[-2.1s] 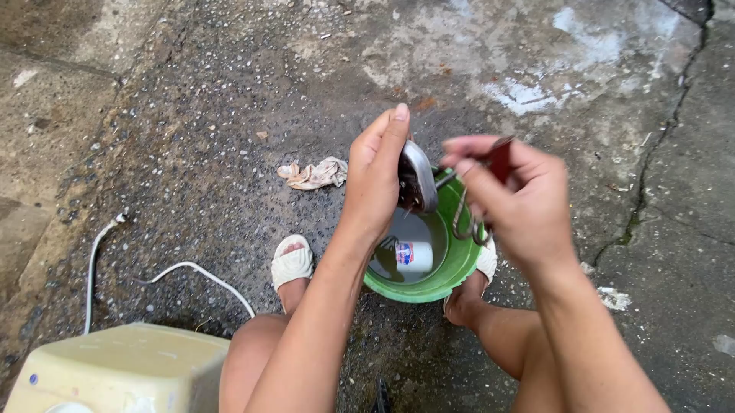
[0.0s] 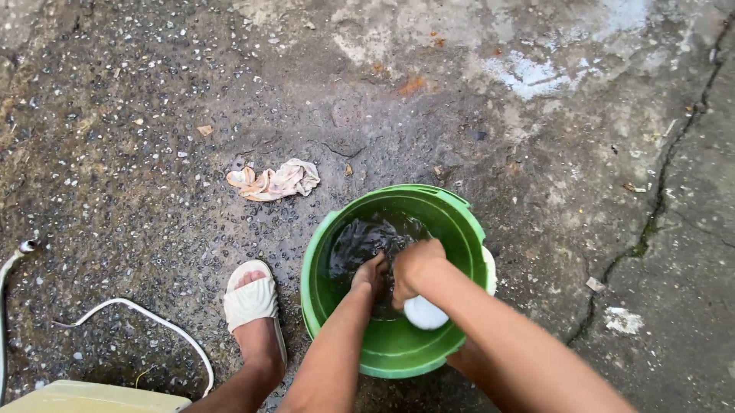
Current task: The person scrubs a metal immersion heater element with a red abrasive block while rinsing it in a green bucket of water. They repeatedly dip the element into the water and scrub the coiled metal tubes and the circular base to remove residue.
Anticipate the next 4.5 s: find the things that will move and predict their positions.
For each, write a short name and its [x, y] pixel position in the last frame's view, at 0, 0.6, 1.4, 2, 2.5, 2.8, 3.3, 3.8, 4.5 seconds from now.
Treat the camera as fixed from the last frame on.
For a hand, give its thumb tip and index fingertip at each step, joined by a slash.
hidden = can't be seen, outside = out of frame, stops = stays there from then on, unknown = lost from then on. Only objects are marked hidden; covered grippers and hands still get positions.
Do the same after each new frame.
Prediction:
metal immersion heater element: [381, 252] [357, 254] [369, 249] outside outside outside outside outside outside
white plastic cup with label: [425, 311] [571, 302] [536, 342] [536, 342] [536, 342] [536, 342] [536, 342] hidden hidden
left hand: [371, 291]/[380, 280] [396, 293]/[388, 291] [382, 250]/[379, 242] outside/[471, 369] outside outside outside outside outside
right hand: [399, 297]/[416, 277] [561, 321]/[592, 298] [501, 282]/[495, 282] outside outside outside outside outside/[529, 383] outside/[552, 377]

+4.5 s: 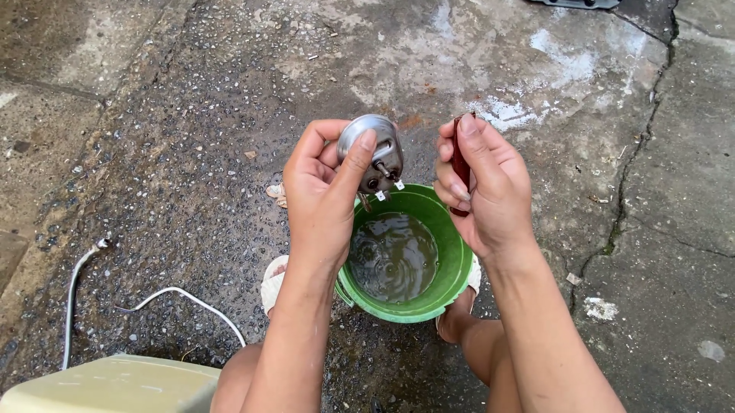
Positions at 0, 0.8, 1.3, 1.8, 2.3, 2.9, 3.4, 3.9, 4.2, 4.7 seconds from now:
metal immersion heater element: [373, 158] [402, 163] [411, 163] [399, 170] [418, 164] [428, 163] [425, 163] [431, 163] [423, 163] [407, 149]
red abrasive block: [462, 164] [459, 156] [471, 161] [457, 168] [474, 163] [486, 160] [484, 161] [490, 160] [484, 159] [459, 168]
left hand: [369, 144]/[361, 133] [384, 152]/[391, 114] [397, 159]/[402, 116] [393, 142]/[395, 133] [394, 153]/[407, 117] [418, 172]/[413, 113] [414, 160]/[414, 114] [421, 170]/[418, 111] [413, 155]/[411, 111] [388, 143]/[384, 101]
right hand: [465, 126]/[445, 128] [441, 157]/[440, 128] [450, 158]/[451, 130] [433, 174]/[438, 142] [453, 160]/[451, 130] [464, 153]/[462, 122] [463, 156]/[461, 124] [469, 155]/[467, 123] [459, 158]/[458, 124] [422, 191]/[433, 117]

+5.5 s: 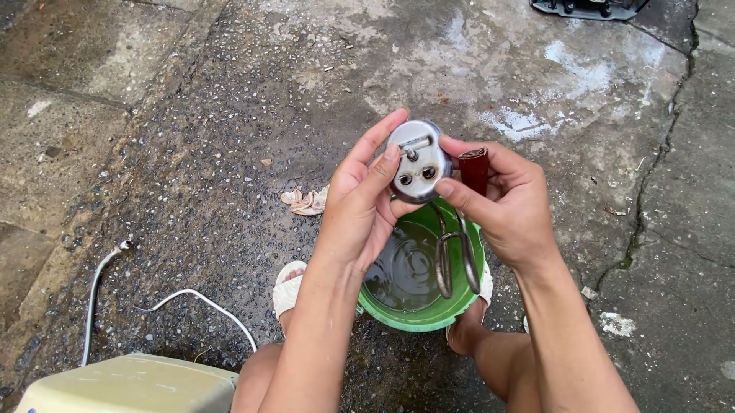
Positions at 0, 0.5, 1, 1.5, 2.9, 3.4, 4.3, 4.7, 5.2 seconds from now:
metal immersion heater element: [425, 184] [419, 191] [427, 187] [444, 214] [445, 166] [450, 164] [446, 162] [445, 162] [432, 154]
red abrasive block: [473, 176] [468, 182] [485, 177] [475, 180] [501, 159] [516, 157] [512, 156] [502, 165] [514, 178]
left hand: [396, 152]/[402, 112] [391, 147]/[412, 120] [400, 146]/[420, 121] [420, 165]/[435, 151] [410, 159]/[416, 141] [432, 192]/[430, 136] [432, 193]/[430, 141] [439, 184]/[430, 147] [419, 173]/[409, 127]
right hand: [440, 194]/[444, 144] [439, 187]/[444, 148] [452, 180]/[450, 145] [459, 160]/[445, 146] [477, 143]/[467, 124] [486, 139]/[479, 122] [464, 159]/[474, 134] [456, 166]/[461, 140] [510, 152]/[468, 128]

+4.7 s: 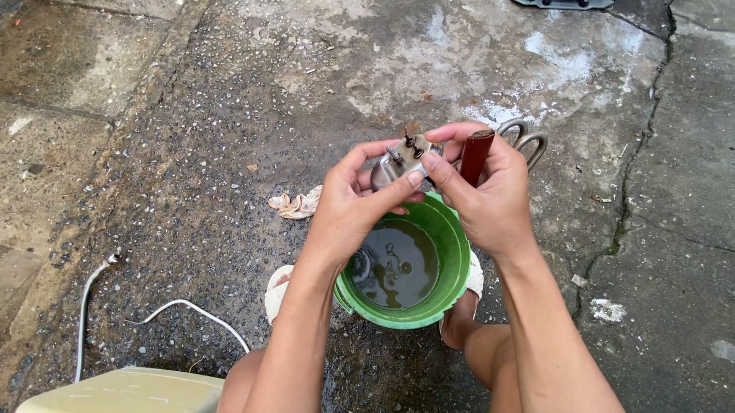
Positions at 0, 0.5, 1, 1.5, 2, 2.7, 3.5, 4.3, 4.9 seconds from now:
metal immersion heater element: [418, 161] [403, 154] [415, 152] [384, 168] [387, 138] [385, 137] [382, 154] [381, 164] [384, 167]
red abrasive block: [473, 161] [484, 173] [444, 162] [403, 173] [406, 170] [397, 179] [391, 189] [393, 176] [394, 179]
left hand: [412, 183]/[403, 146] [391, 173]/[381, 128] [362, 165]/[378, 133] [344, 144]/[371, 153] [317, 128]/[353, 133] [326, 130]/[343, 141] [327, 142]/[345, 164] [337, 153]/[350, 173] [336, 163]/[351, 182]
right hand: [429, 164]/[432, 139] [478, 148]/[437, 126] [436, 159]/[425, 119] [408, 176]/[386, 140] [403, 162]/[381, 160] [385, 178]/[375, 180] [382, 155]/[368, 187] [385, 162]/[371, 195] [380, 166]/[377, 205]

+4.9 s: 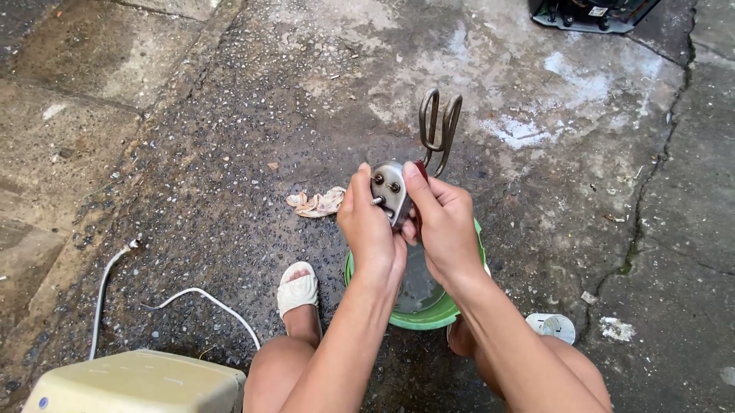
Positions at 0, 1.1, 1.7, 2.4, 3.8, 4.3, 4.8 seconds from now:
metal immersion heater element: [408, 170] [415, 159] [436, 163] [430, 164] [417, 176] [416, 174] [407, 185]
red abrasive block: [419, 181] [441, 202] [434, 203] [418, 203] [424, 195] [424, 201] hidden
left hand: [361, 164]/[375, 183] [361, 146]/[371, 162] [417, 157]/[410, 188] [386, 151]/[391, 179] [386, 131]/[393, 161] [361, 131]/[367, 155] [386, 135]/[376, 159]
right hand: [406, 168]/[401, 205] [443, 174]/[409, 170] [444, 181]/[431, 214] [424, 183]/[415, 211] [422, 168]/[415, 191] [404, 189]/[403, 209] [418, 176]/[412, 205]

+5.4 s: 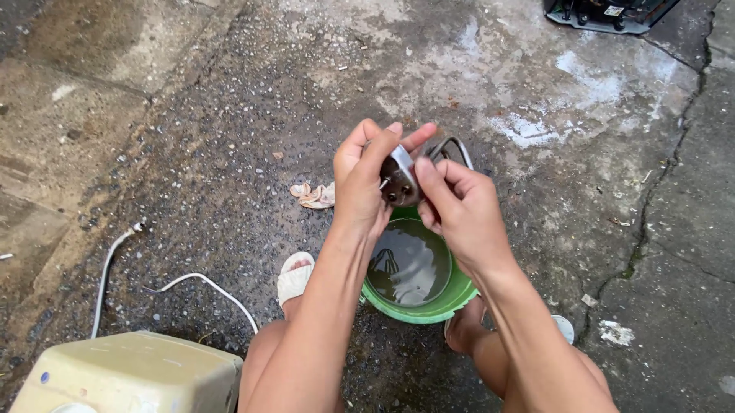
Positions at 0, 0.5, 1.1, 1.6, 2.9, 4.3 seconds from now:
metal immersion heater element: [411, 172] [406, 179] [402, 177] [397, 197] [411, 152] [462, 127]
red abrasive block: hidden hidden [418, 202] hidden [514, 200] [562, 167]
left hand: [393, 124]/[381, 151] [408, 133]/[392, 160] [403, 140]/[387, 167] [407, 145]/[394, 174] [329, 135]/[314, 161] [459, 188]/[443, 138]
right hand: [422, 162]/[415, 191] [421, 161]/[422, 198] [400, 186]/[410, 210] [411, 174]/[414, 210] [524, 158]/[501, 169] [612, 121]/[566, 137]

